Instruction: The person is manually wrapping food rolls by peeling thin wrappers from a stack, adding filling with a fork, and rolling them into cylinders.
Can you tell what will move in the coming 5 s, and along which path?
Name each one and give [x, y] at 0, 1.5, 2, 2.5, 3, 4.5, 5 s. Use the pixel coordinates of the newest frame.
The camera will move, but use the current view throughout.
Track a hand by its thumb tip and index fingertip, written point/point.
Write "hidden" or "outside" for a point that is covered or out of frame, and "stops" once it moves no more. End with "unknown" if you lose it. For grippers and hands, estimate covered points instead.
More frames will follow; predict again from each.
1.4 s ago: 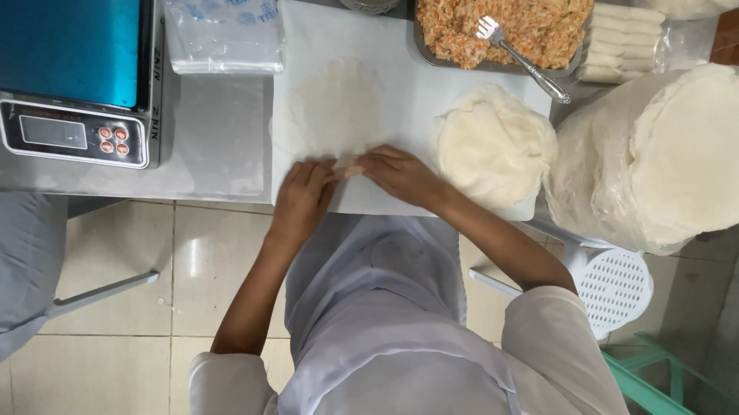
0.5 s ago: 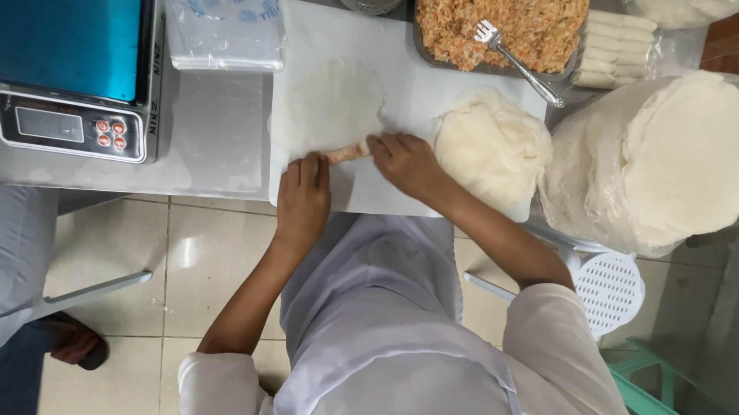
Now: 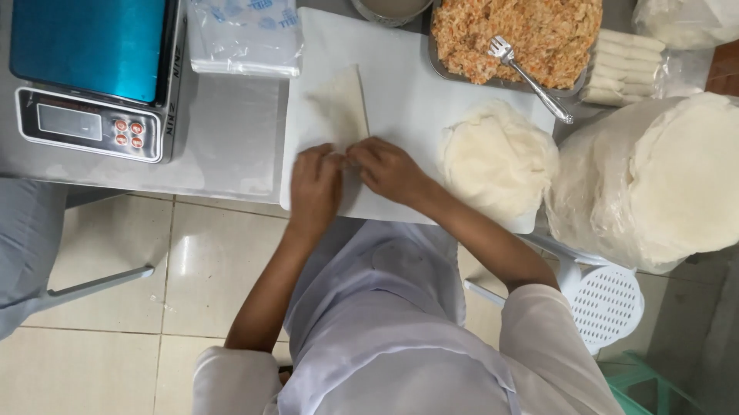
thin spring roll wrapper: [339, 121] [347, 134] [346, 119] [344, 111] [343, 101] [335, 80] [335, 79]
left hand: [335, 163]/[339, 160] [364, 172]/[355, 146] [343, 164]/[348, 154] [341, 146]/[343, 140] [339, 133]/[342, 131] [314, 88]/[321, 70] [331, 92]/[320, 74]
right hand: [355, 156]/[349, 148] [339, 128]/[314, 96] [364, 161]/[360, 154] [358, 141]/[357, 140] [357, 131]/[353, 128] [351, 83]/[338, 65] [342, 92]/[338, 64]

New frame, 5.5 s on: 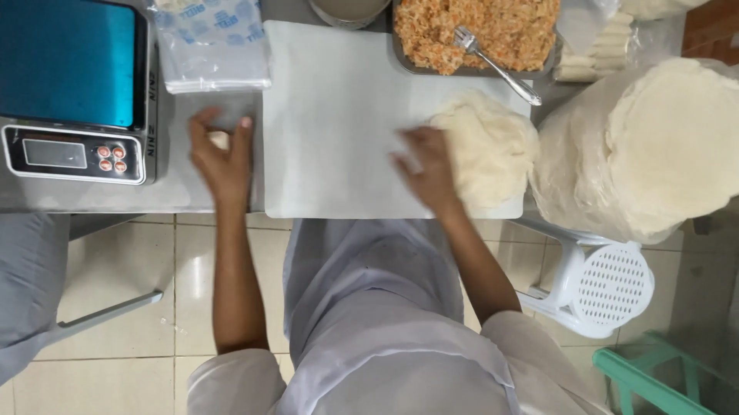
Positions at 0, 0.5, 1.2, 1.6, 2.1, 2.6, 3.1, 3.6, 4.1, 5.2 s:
thin spring roll wrapper: hidden [477, 146] [458, 177] [360, 109] [344, 157] [365, 161] [348, 145] [336, 148] stops
metal fork: [497, 67] [497, 67] [497, 67] [497, 67] [497, 67] [497, 67] [497, 67] [497, 67] [497, 67] [499, 47]
left hand: [248, 122]/[225, 110] [404, 165]/[401, 139] [462, 151]/[462, 144] [296, 105]/[313, 101] [334, 219]/[346, 213] [359, 157]/[349, 160] [283, 130]/[279, 120] [321, 197]/[318, 175] [363, 174]/[322, 127] [362, 171]/[322, 126]
right hand: [388, 161]/[392, 138] [427, 165]/[435, 154] [497, 179]/[465, 162] [416, 98]/[407, 94] [393, 166]/[382, 159] [375, 183]/[382, 141] [376, 82]/[379, 73] [327, 31]/[351, 14] [355, 124]/[364, 92] [513, 52]/[506, 62]

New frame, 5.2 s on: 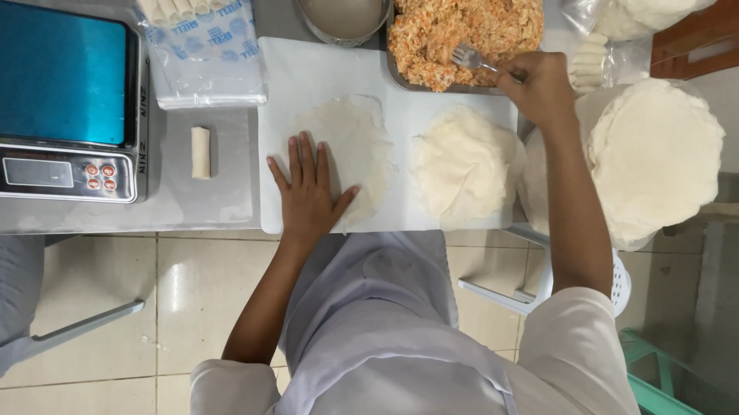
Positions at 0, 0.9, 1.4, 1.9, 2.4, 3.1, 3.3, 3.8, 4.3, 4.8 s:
metal fork: [492, 67] [517, 55] [524, 54] [480, 98] [406, 184] [387, 193] [384, 188] [374, 199] [391, 168] [501, 76]
left hand: [360, 185]/[321, 141] [343, 212]/[330, 191] [315, 216]/[324, 224] [314, 213]/[313, 211] [328, 220]/[316, 187] [339, 232]/[333, 200] [345, 224]/[328, 188] [350, 227]/[329, 183] [349, 227]/[330, 185] [342, 224]/[341, 222]
right hand: [504, 72]/[498, 81] [521, 63]/[538, 78] [525, 59]/[528, 76] [484, 103]/[480, 112] [416, 186]/[429, 189] [396, 194]/[410, 199] [395, 191]/[409, 196] [383, 197]/[399, 202] [399, 173]/[415, 177] [498, 80]/[515, 104]

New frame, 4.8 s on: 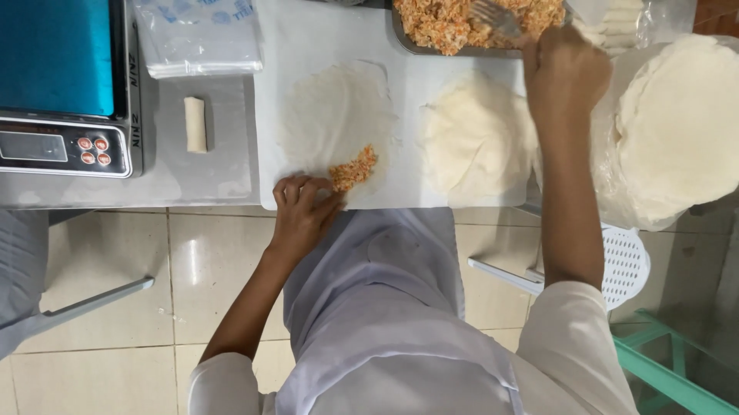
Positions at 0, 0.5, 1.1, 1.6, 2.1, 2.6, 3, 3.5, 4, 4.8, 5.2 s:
thin spring roll wrapper: [337, 129] [339, 113] [339, 117] [339, 115] [319, 116] [324, 109] [330, 109] [332, 111] [334, 110] [338, 117] [335, 99]
left hand: [342, 198]/[340, 196] [330, 148]/[333, 130] [304, 164]/[313, 152] [318, 163]/[322, 153] [297, 166]/[304, 154] [343, 153]/[346, 138] [340, 156]/[346, 144] [340, 156]/[345, 124] [348, 155]/[356, 130] [357, 160]/[347, 141] [329, 136]/[332, 136]
right hand: [514, 37]/[533, 64] [365, 148]/[356, 125] [377, 145]/[371, 140] [385, 148]/[377, 142] [348, 146]/[339, 142] [354, 124]/[344, 106] [337, 19]/outside [330, 95]/[323, 39] [339, 109]/[322, 62] [326, 117]/[307, 74] [352, 136]/[347, 131]

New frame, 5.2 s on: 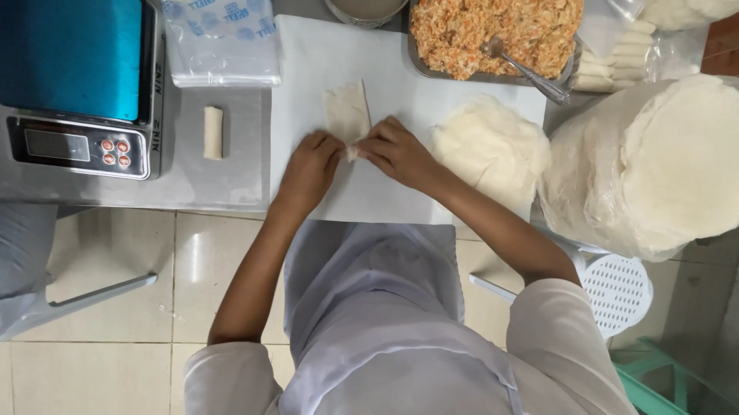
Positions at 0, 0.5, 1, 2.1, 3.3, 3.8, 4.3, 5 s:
thin spring roll wrapper: [348, 120] [345, 114] [343, 107] [336, 92] [213, 125] stops
thin spring roll wrapper: hidden hidden hidden hidden [493, 176] [390, 157] [357, 157] [342, 150]
left hand: [339, 153]/[342, 153] [334, 132]/[335, 134] [336, 126]/[335, 121] [330, 94]/[320, 89] [431, 197]/[411, 134] [354, 145]/[365, 142] [297, 149]/[288, 138] [360, 208]/[365, 183]
right hand: [362, 154]/[357, 149] [356, 130]/[354, 130] [357, 121]/[350, 119] [341, 97]/[340, 75] [537, 170]/[525, 144] [436, 128]/[429, 121] [381, 108]/[379, 84] [355, 38]/[371, 8]

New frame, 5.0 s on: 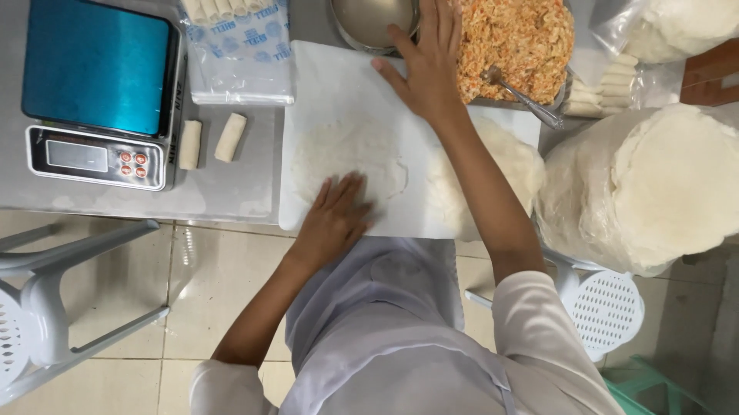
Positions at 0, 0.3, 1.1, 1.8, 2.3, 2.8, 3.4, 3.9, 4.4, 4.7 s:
metal fork: [523, 98] [523, 98] [536, 89] [551, 64] [390, 185] [407, 188] [381, 179] [509, 96] [516, 105] [516, 105]
left hand: [367, 220]/[372, 197] [381, 188]/[355, 140] [389, 194]/[368, 144] [376, 191]/[359, 159] [336, 225]/[336, 221] [339, 215]/[337, 221] [339, 215]/[339, 219] [324, 174]/[334, 159] [351, 196]/[355, 181] [335, 177]/[341, 155]
right hand: [370, 63]/[384, 36] [348, 140]/[353, 105] [537, 86]/[548, 106] [554, 68]/[553, 92] [398, 184]/[412, 187] [413, 190]/[429, 191] [388, 178]/[403, 184] [510, 92]/[503, 110] [364, 195]/[355, 175] [359, 202]/[354, 185]

